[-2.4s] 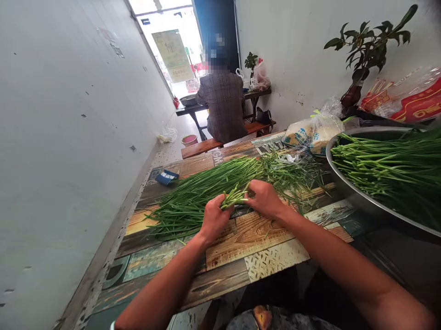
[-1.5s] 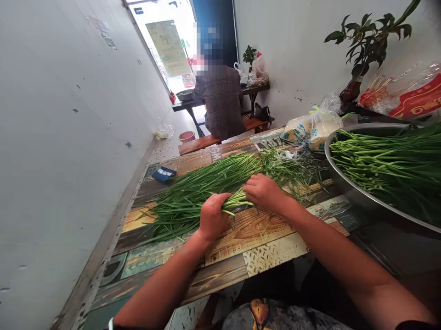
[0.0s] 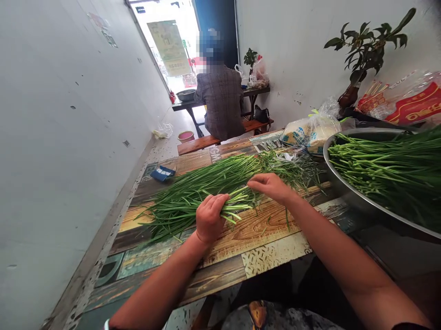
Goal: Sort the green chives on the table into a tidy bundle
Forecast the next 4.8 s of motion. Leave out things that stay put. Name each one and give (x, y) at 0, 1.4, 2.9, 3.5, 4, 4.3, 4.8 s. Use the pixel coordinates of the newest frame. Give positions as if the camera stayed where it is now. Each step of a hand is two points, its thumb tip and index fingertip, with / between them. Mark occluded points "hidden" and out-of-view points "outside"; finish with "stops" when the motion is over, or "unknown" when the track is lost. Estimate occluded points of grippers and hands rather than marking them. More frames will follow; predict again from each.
right hand: (249, 182)/(249, 188) (255, 197)/(253, 199) (247, 196)/(247, 199) (256, 176)/(262, 185) (246, 185)/(247, 189) (244, 187)/(246, 192) (246, 190)/(244, 192)

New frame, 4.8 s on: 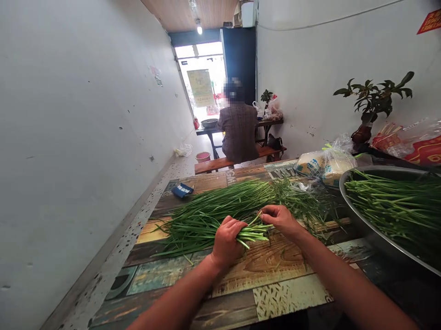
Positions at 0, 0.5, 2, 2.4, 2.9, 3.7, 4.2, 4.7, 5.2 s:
bunch of green chives: (212, 235) (212, 235) (218, 222) (213, 232) (210, 233) (212, 231) (212, 233) (211, 234) (207, 233)
left hand: (245, 231)/(249, 229) (248, 232)/(250, 231) (237, 236)/(249, 230) (242, 229)/(247, 226) (239, 229)/(245, 224) (236, 230)/(243, 223) (237, 232)/(245, 227) (239, 233)/(246, 229) (239, 232)/(245, 219)
right hand: (260, 217)/(258, 218) (256, 219)/(254, 217) (257, 225)/(260, 225) (258, 214)/(262, 216) (276, 194)/(278, 206) (269, 196)/(269, 192) (266, 186)/(265, 184) (265, 193)/(267, 192) (263, 202)/(261, 201)

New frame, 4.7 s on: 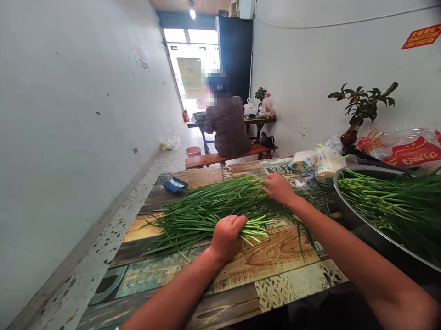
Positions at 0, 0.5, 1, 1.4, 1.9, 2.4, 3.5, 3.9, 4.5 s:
left hand: (239, 228)/(246, 223) (241, 226)/(248, 213) (252, 232)/(254, 222) (246, 228)/(250, 219) (247, 229)/(249, 219) (247, 229)/(249, 219) (247, 230)/(250, 219) (245, 229)/(248, 226) (246, 227)/(250, 215)
right hand: (263, 188)/(265, 187) (265, 197)/(262, 196) (262, 224)/(256, 222) (279, 206)/(285, 211) (264, 215)/(259, 216) (261, 215)/(260, 218) (278, 199)/(283, 211) (285, 187)/(278, 185) (264, 204)/(262, 202)

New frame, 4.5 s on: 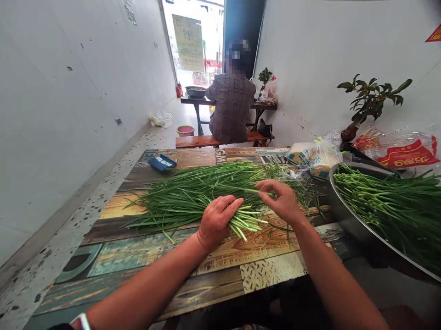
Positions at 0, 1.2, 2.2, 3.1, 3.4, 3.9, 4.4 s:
right hand: (259, 192)/(257, 189) (249, 207)/(247, 210) (263, 182)/(260, 182) (260, 194)/(255, 192) (244, 207)/(241, 206) (259, 194)/(260, 199) (246, 200)/(259, 211)

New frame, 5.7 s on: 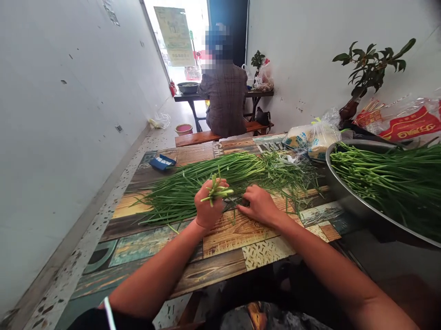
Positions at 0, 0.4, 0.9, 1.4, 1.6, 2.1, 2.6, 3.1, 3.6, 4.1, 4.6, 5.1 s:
bunch of green chives: (194, 199) (185, 193) (207, 201) stops
left hand: (222, 187)/(226, 185) (200, 177)/(206, 178) (244, 203)/(246, 195) (240, 203)/(245, 195) (239, 204)/(245, 195) (239, 202)/(243, 194) (241, 204)/(245, 194) (237, 201)/(241, 192) (239, 202)/(242, 194) (240, 202)/(244, 194) (238, 201)/(242, 194) (240, 203)/(245, 196)
right hand: (240, 205)/(246, 205) (257, 190)/(258, 192) (247, 195)/(249, 198) (269, 173)/(265, 182) (258, 189)/(252, 189) (264, 177)/(255, 180) (247, 189)/(259, 200) (256, 189)/(255, 190) (264, 186)/(263, 189) (256, 186)/(258, 191) (257, 190)/(258, 193) (260, 193)/(260, 195)

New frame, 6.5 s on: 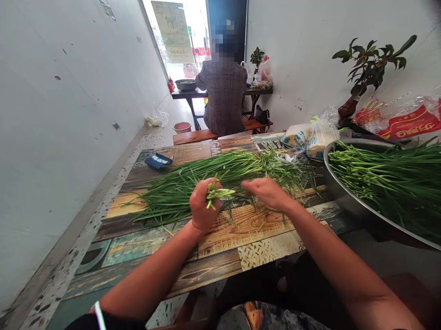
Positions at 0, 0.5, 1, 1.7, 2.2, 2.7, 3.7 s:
bunch of green chives: (189, 200) (197, 200) (197, 203) stops
left hand: (216, 189)/(217, 184) (230, 199)/(233, 194) (233, 203)/(236, 201) (238, 203)/(240, 194) (241, 206)/(241, 199) (235, 205)/(237, 200) (237, 203)/(239, 196)
right hand: (242, 186)/(252, 199) (243, 201)/(244, 207) (255, 189)/(262, 194) (251, 176)/(251, 178) (244, 196)/(257, 200) (267, 169)/(279, 182) (254, 180)/(256, 191)

